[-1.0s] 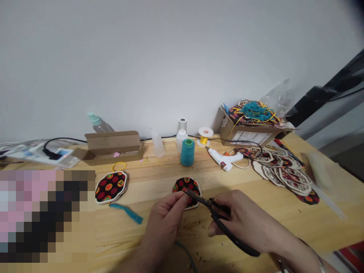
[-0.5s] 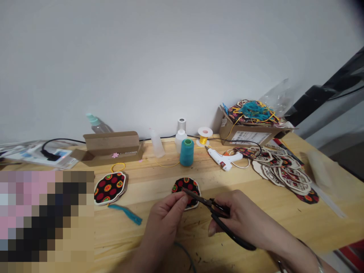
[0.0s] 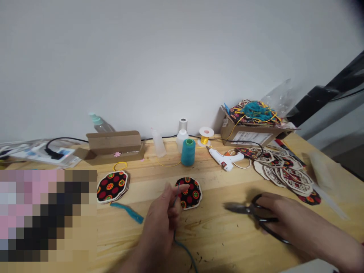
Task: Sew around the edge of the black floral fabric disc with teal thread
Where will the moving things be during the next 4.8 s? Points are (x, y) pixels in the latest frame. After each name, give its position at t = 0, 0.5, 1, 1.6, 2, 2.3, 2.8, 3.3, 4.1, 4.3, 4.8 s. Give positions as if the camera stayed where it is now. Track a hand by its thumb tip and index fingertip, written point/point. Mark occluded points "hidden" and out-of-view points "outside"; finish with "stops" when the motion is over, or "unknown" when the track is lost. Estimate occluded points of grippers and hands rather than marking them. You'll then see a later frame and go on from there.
black scissors: (256, 212) (263, 206) (271, 200) stops
long teal cord: (175, 239) (175, 239) (177, 243) (179, 243) (175, 229) (175, 230) (178, 237) stops
left hand: (172, 183)/(187, 187) (160, 182)/(188, 182) (167, 184)/(187, 180) (190, 194)/(193, 203) (178, 184)/(178, 193) (177, 184)/(182, 192) (184, 190)/(188, 201) (183, 190)/(186, 199) (186, 191)/(190, 201) (186, 191)/(190, 200) (186, 191)/(187, 206)
right hand: (268, 221)/(264, 222) (241, 194)/(236, 192) (181, 201)/(182, 206) (191, 185)/(192, 191) (196, 191)/(195, 195) (196, 191)/(193, 196) (197, 192)/(193, 198) (200, 169)/(198, 175) (187, 186)/(189, 190) (188, 183)/(191, 188) (183, 193)/(187, 195)

